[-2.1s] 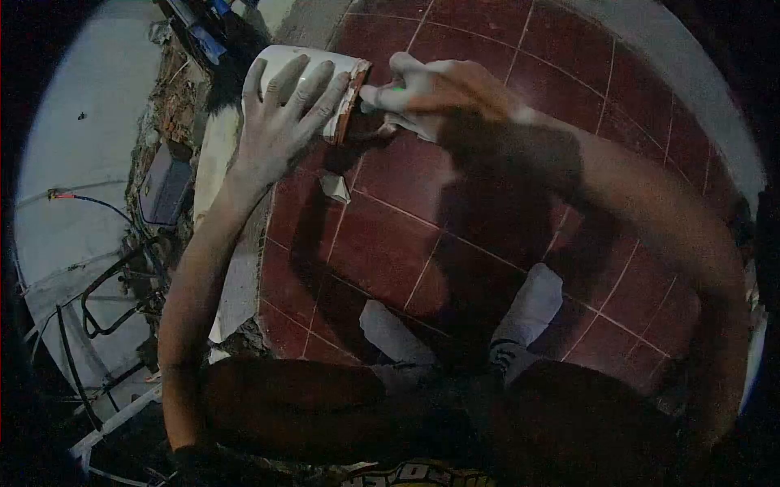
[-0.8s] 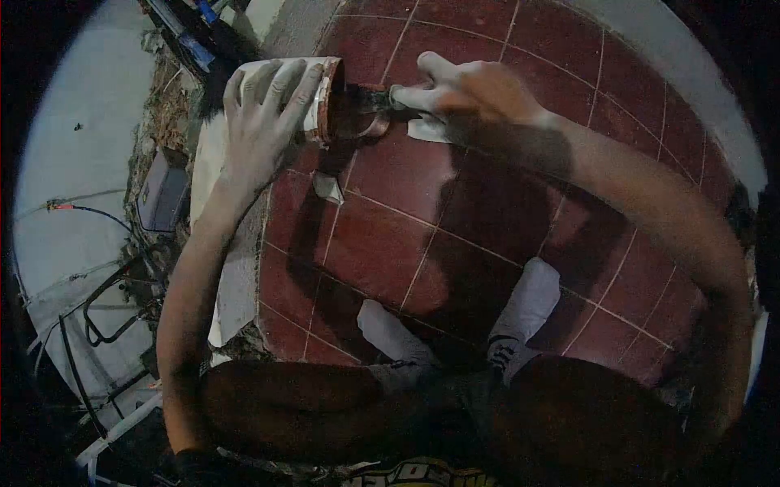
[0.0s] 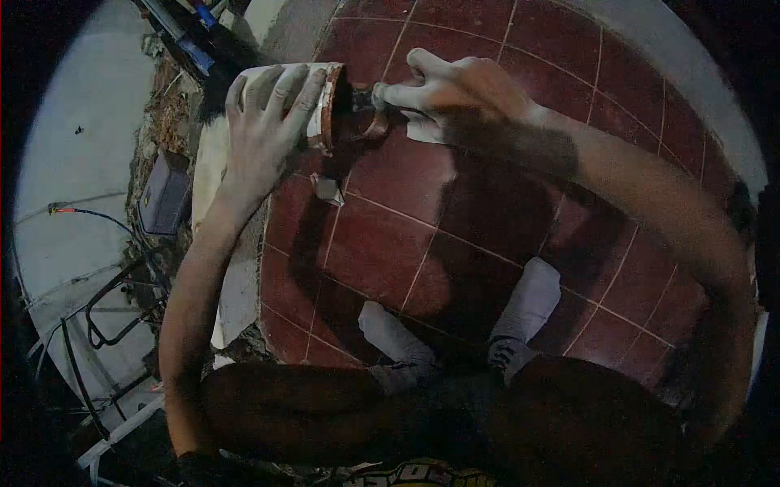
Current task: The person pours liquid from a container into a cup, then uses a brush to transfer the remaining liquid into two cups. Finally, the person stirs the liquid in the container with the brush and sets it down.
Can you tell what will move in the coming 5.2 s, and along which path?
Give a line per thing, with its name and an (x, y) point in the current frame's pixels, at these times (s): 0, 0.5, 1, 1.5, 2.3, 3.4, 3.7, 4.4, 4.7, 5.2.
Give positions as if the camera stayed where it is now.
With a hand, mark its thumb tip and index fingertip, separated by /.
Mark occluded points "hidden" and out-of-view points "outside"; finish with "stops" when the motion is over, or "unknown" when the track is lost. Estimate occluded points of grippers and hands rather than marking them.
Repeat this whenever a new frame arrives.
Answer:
white paint can: (294, 105) (293, 107) (296, 107) (303, 100) (292, 96) (291, 98) (289, 93) (288, 105) (285, 111) (273, 108)
green-handled putty knife: (372, 97) (379, 96) (377, 98) (359, 88) (341, 92) (372, 100) (377, 88) (376, 76) (367, 86) (333, 83)
left hand: (308, 146)/(321, 70) (304, 137)/(318, 66) (304, 140)/(300, 67) (315, 138)/(319, 70) (306, 137)/(302, 63) (303, 130)/(315, 75) (310, 128)/(316, 66) (307, 142)/(284, 71) (312, 149)/(280, 77) (289, 148)/(245, 83)
right hand: (412, 114)/(386, 91) (420, 101)/(397, 91) (413, 106)/(389, 91) (366, 106)/(347, 90) (362, 97)/(354, 79) (402, 118)/(378, 92) (419, 108)/(384, 90) (415, 95)/(403, 73) (397, 94)/(386, 73) (364, 106)/(334, 85)

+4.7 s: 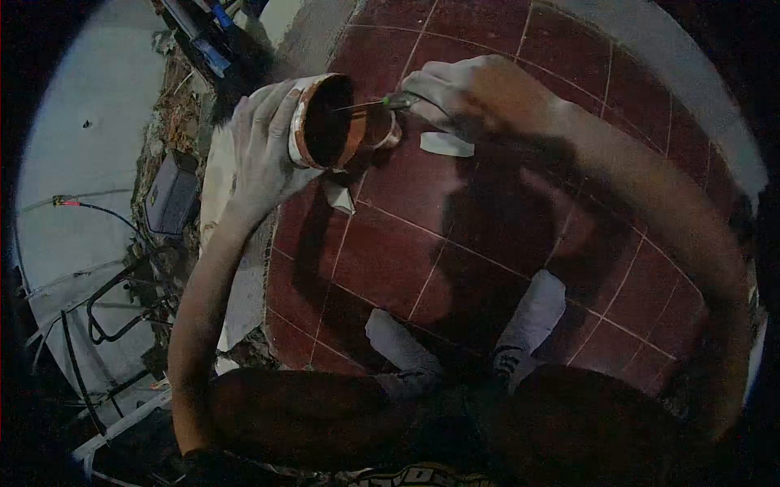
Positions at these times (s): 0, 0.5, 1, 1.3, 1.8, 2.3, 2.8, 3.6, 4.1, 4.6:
white paint can: (305, 121) (294, 118) (284, 109) (295, 111) (283, 111) (285, 109) (289, 118) (299, 122) (307, 120) (313, 122)
green-handled putty knife: (388, 101) (354, 97) (330, 102) (336, 99) (317, 96) (336, 115) (367, 106) (362, 85) (365, 136) (376, 99)
left hand: (329, 159)/(301, 87) (306, 158)/(269, 93) (303, 148)/(259, 89) (307, 148)/(273, 86) (293, 147)/(248, 93) (299, 143)/(251, 90) (301, 154)/(270, 97) (310, 156)/(285, 95) (324, 158)/(301, 92) (309, 153)/(292, 96)
right hand: (416, 111)/(406, 88) (384, 121)/(354, 98) (355, 119)/(350, 101) (348, 116)/(330, 94) (336, 114)/(336, 105) (354, 130)/(345, 111) (401, 130)/(372, 109) (394, 108)/(384, 86) (382, 153)/(378, 138) (406, 124)/(386, 101)

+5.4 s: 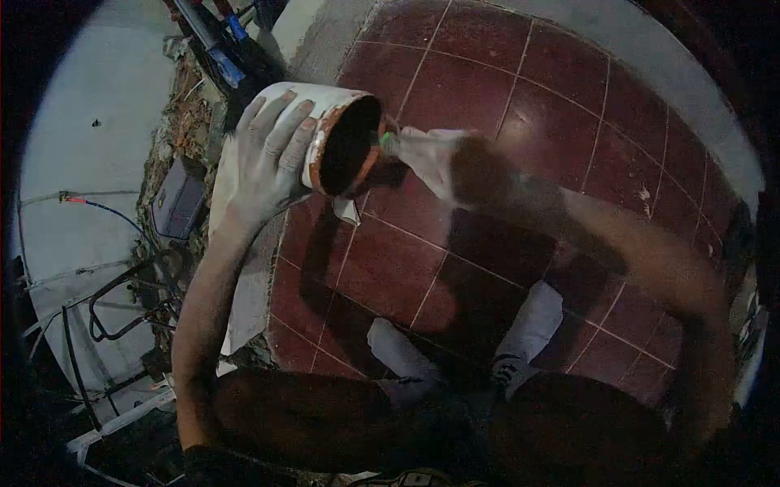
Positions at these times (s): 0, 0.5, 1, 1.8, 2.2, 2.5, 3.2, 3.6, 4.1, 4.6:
white paint can: (322, 136) (321, 129) (311, 126) (298, 144) (301, 150) (299, 193) (381, 235) stops
green-handled putty knife: (386, 142) (370, 155) (378, 159) (408, 127) (403, 130) (397, 136) (396, 142) (402, 142) (405, 139) (409, 135)
left hand: (325, 166)/(314, 116) (333, 162)/(321, 101) (328, 161)/(312, 105) (319, 174)/(284, 121) (320, 181)/(277, 128) (336, 220)/(265, 181) (349, 269)/(311, 223) (341, 189)/(311, 128) (404, 177)/(384, 129) (397, 148)/(374, 121)
right hand: (403, 163)/(390, 142) (377, 160)/(384, 151) (403, 155)/(405, 171) (426, 129)/(434, 129) (417, 136)/(427, 123) (420, 149)/(413, 133) (421, 155)/(419, 140) (425, 158)/(414, 139) (423, 158)/(420, 139) (425, 155)/(424, 132)

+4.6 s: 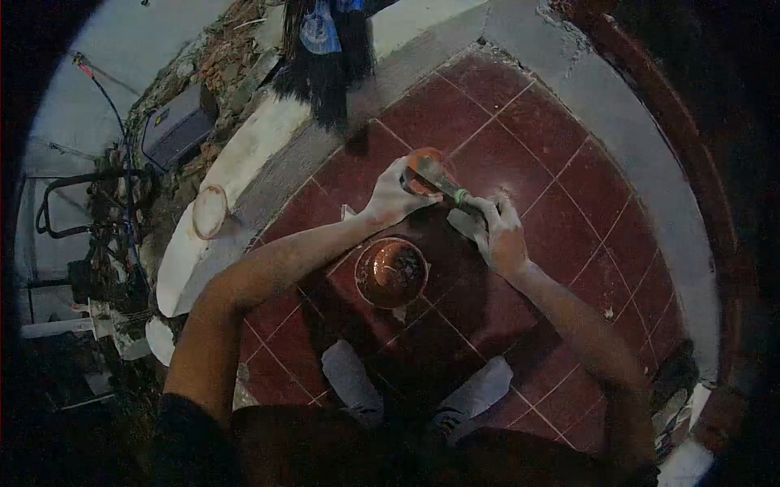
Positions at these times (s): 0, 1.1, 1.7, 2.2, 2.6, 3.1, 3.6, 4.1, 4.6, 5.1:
green-handled putty knife: (458, 195) (481, 229) (496, 210) (481, 179) (467, 190) (455, 195) (463, 193) (466, 186) (477, 169) (472, 162)
small clear plastic cup: (425, 174) (413, 183) (408, 183) (408, 183) (408, 182) (407, 179) (407, 181) (408, 181) stops
left hand: (439, 199)/(426, 161) (414, 206)/(402, 164) (386, 209)/(378, 166) (414, 214)/(377, 153) (409, 210)/(393, 147) (409, 209)/(393, 142) (405, 212)/(392, 142) (409, 214)/(396, 141) (403, 210)/(390, 128) (404, 206)/(396, 126)
right hand: (464, 220)/(472, 199) (499, 248)/(496, 230) (513, 227)/(514, 212) (499, 186)/(499, 184) (478, 198)/(478, 195) (464, 195)/(456, 200) (481, 187)/(469, 204) (486, 189)/(473, 200) (491, 178)/(486, 175) (487, 174)/(486, 164)

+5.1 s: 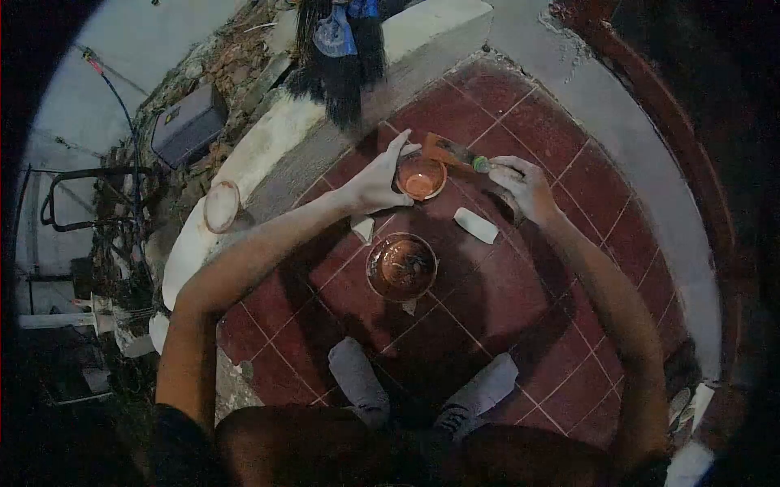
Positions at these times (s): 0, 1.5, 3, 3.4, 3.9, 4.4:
green-handled putty knife: (478, 162) (467, 185) (458, 189) (475, 197) (509, 204) (488, 210)
left hand: (413, 203)/(406, 127) (415, 205)/(390, 124) (419, 205)/(418, 122) (418, 203)/(416, 124) (415, 204)/(416, 124) (411, 205)/(417, 132)
right hand: (492, 173)/(491, 165) (481, 204)/(483, 185) (470, 213)/(464, 186) (498, 214)/(488, 197) (531, 217)/(529, 199) (507, 218)/(506, 211)

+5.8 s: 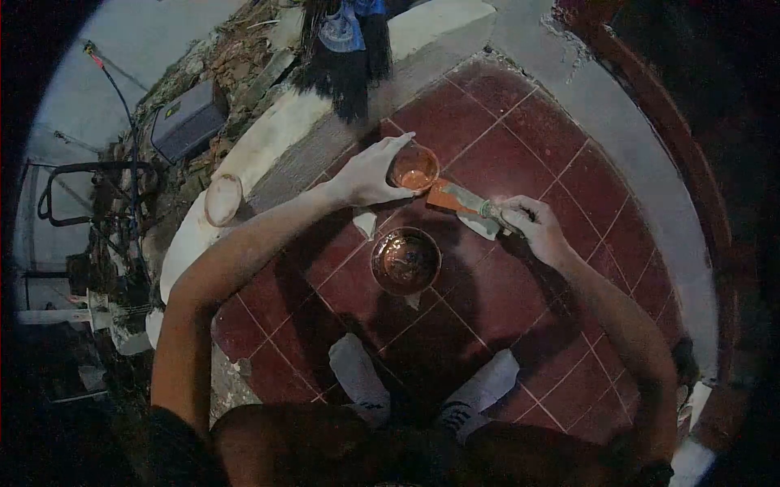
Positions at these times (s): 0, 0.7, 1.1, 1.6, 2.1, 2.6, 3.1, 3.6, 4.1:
green-handled putty knife: (485, 208) (466, 179) (448, 184) (443, 185) (450, 189) (456, 192) (475, 197) (472, 180) (480, 187)
left hand: (412, 193)/(409, 132) (414, 197)/(401, 124) (419, 202)/(420, 119) (425, 202)/(433, 131) (423, 192)/(427, 129) (423, 192)/(424, 133) (419, 190)/(414, 126) (431, 200)/(403, 108) (428, 192)/(398, 99)
right hand: (505, 214)/(500, 213) (487, 199)/(480, 178) (475, 204)/(464, 185) (470, 210)/(454, 187) (472, 211)/(458, 186) (471, 215)/(463, 191) (497, 220)/(484, 198) (484, 210)/(484, 182) (500, 219)/(493, 190)

